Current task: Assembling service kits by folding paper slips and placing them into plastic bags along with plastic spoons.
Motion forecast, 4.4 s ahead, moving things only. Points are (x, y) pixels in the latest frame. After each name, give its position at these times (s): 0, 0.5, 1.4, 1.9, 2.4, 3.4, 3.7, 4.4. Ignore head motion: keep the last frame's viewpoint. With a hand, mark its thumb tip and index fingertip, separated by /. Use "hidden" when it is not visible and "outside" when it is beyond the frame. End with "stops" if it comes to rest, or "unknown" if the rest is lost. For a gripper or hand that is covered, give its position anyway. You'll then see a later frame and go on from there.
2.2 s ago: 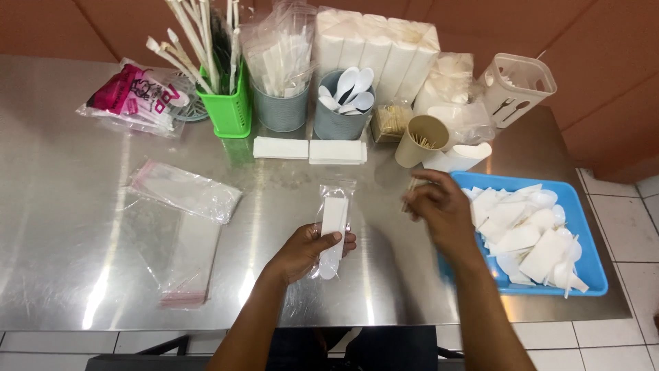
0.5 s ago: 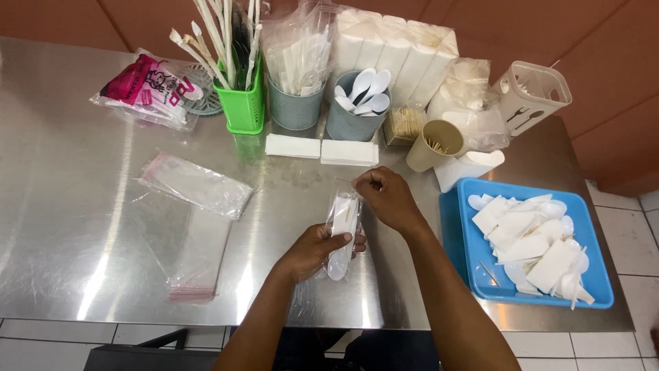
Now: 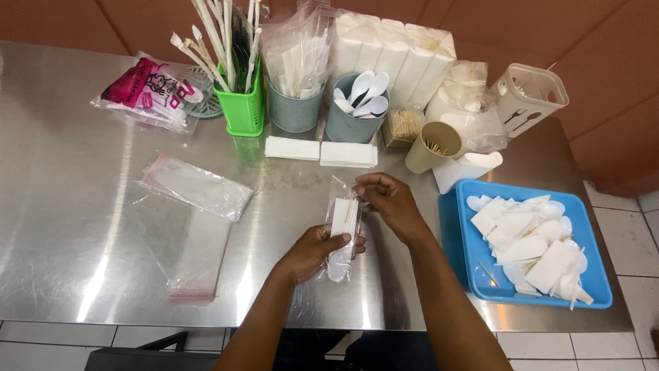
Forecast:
clear plastic bag with spoon and folded napkin: (342, 232) (342, 234) (343, 243) (347, 248) (348, 253) (345, 261) (348, 262) (317, 230)
wooden toothpick: (348, 211) (346, 213) (347, 219) (351, 224) (350, 231) (350, 240) (351, 241) hidden
left hand: (353, 236)/(359, 236) (351, 234)/(359, 234) (346, 203)/(342, 197) (347, 208)/(341, 200) (352, 213)/(341, 200) (350, 224)/(340, 206) (354, 225)/(343, 205) (324, 221)/(327, 208)
right hand: (358, 190)/(356, 180) (371, 181)/(356, 188) (360, 202)/(355, 185) (358, 207)/(357, 188) (355, 213)/(357, 193) (361, 219)/(361, 199) (355, 224)/(355, 202) (386, 212)/(383, 197)

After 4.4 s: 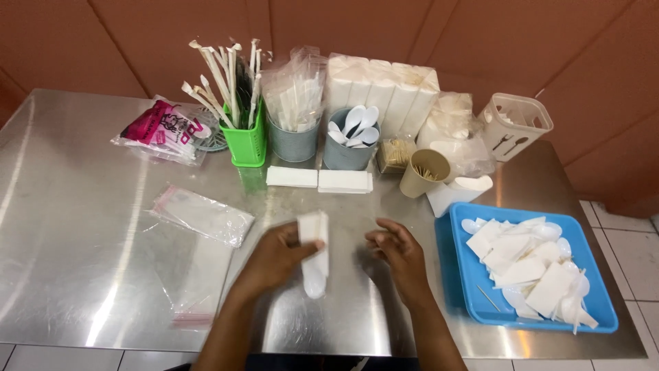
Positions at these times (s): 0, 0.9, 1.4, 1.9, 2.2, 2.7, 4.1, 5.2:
clear plastic bag with spoon and folded napkin: (314, 254) (275, 23) (289, 29) (294, 35) (299, 36) (303, 29) (296, 58) (293, 56)
left hand: (320, 245)/(324, 233) (288, 16)/(281, 31) (300, 22)/(284, 37) (302, 26)/(295, 33) (306, 25)/(290, 39) (311, 20)/(292, 31) (301, 52)/(300, 54) (301, 49)/(298, 50)
right hand: (380, 235)/(377, 221) (383, 259)/(376, 251) stops

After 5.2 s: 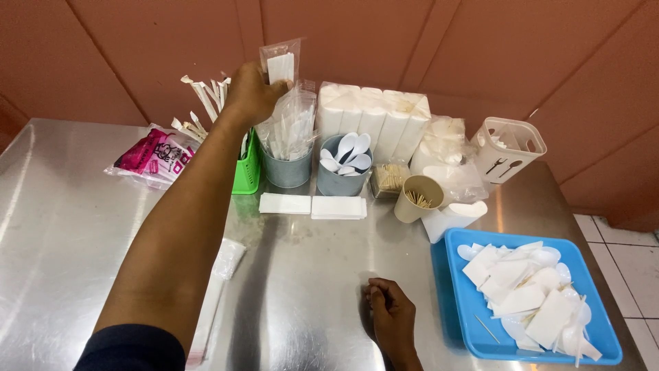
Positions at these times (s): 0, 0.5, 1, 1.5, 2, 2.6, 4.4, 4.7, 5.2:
clear plastic bag with spoon and folded napkin: (282, 90) (278, 78) (282, 87) (282, 103) stops
white paper napkin: (552, 318) (552, 318) (552, 318) (552, 318) (552, 318) (552, 318) (553, 317) (559, 291) (395, 316)
left hand: (290, 83)/(286, 84) (287, 76)/(284, 79) (289, 80)/(279, 65) (228, 133)/(223, 125) (171, 332)/(135, 316) (170, 341)/(154, 326) unknown
right hand: (376, 290)/(368, 282) (376, 289)/(368, 281) (376, 289)/(368, 281) (375, 288)/(367, 282) (381, 296)/(375, 289) (374, 300)/(368, 291) (565, 295)/(568, 294) (578, 289)/(577, 286) (409, 297)/(406, 291)

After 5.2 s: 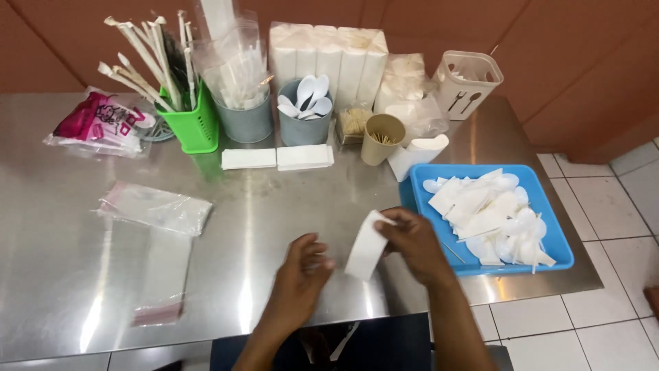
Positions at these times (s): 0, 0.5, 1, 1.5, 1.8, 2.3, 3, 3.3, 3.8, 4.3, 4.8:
white paper napkin: (368, 244) (336, 244) (348, 231) (345, 247) (346, 248) (341, 241) (342, 231) (340, 232) (337, 234) (345, 226) (331, 242)
left hand: (328, 262)/(318, 239) (327, 240)/(323, 239) (335, 243)/(339, 244) (336, 246)/(333, 238) (329, 249)/(331, 239) (322, 247)/(329, 239) (334, 245)/(339, 237) (342, 245)/(343, 242) (333, 242)/(344, 245) (323, 236)/(330, 235) (287, 269)/(272, 256)
right hand: (379, 224)/(376, 220) (345, 248)/(343, 233) (351, 239)/(342, 235) (362, 240)/(356, 248) (353, 243)/(361, 246) (355, 242)/(356, 235) (349, 241)/(359, 221) (348, 242)/(357, 224) (346, 244)/(346, 234) (352, 233)/(355, 228) (380, 252)/(400, 236)

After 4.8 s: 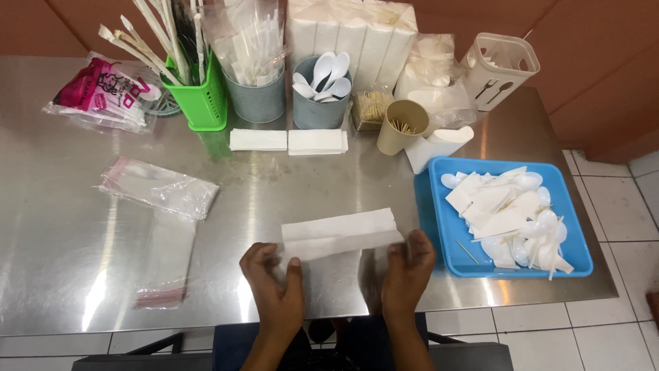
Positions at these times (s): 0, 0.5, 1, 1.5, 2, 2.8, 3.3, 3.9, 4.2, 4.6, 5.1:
white paper napkin: (341, 234) (339, 236) (337, 235) (335, 232) (334, 227) (329, 205) stops
left hand: (295, 262)/(280, 247) (338, 274)/(332, 240) (334, 267)/(326, 230) (336, 265)/(322, 227) (336, 260)/(319, 221) (336, 231)/(337, 199) (300, 225)/(282, 196) (300, 227)/(291, 199) (301, 228)/(291, 199) (302, 226)/(291, 199) (353, 232)/(340, 200)
right hand: (392, 248)/(414, 232) (349, 264)/(351, 234) (336, 257)/(343, 225) (334, 251)/(343, 218) (365, 235)/(385, 207) (344, 215)/(347, 192) (342, 216)/(348, 195) (334, 215)/(353, 190) (358, 207)/(381, 185) (344, 213)/(364, 189) (354, 216)/(358, 192)

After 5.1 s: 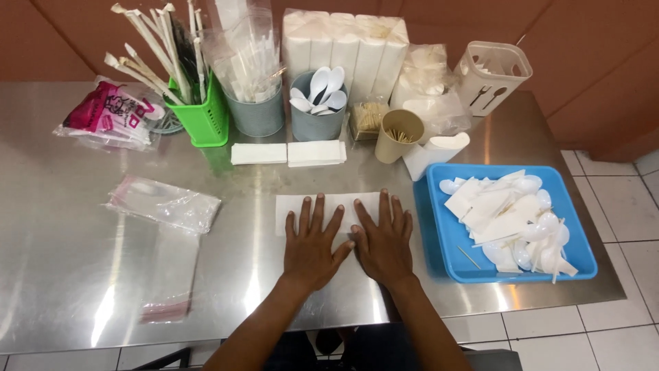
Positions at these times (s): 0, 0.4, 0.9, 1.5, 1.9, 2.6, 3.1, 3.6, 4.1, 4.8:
white paper napkin: (332, 213) (332, 212) (329, 212) (327, 211) (330, 211) (330, 211) (336, 210) (366, 207) (357, 213) (353, 212)
left hand: (353, 241)/(340, 209) (329, 231)/(309, 202) (307, 231)/(293, 204) (303, 232)/(291, 206) (295, 225)/(272, 205) (289, 215)/(286, 215) (310, 204)/(295, 184) (363, 208)/(353, 183) (331, 226)/(334, 216) (330, 250)/(332, 237)
right hand: (354, 224)/(357, 201) (353, 225)/(356, 205) (323, 226)/(337, 197) (354, 214)/(377, 191) (320, 228)/(336, 201) (318, 230)/(336, 204) (345, 227)/(356, 196) (407, 223)/(423, 198) (399, 223)/(402, 206) (346, 233)/(328, 218)

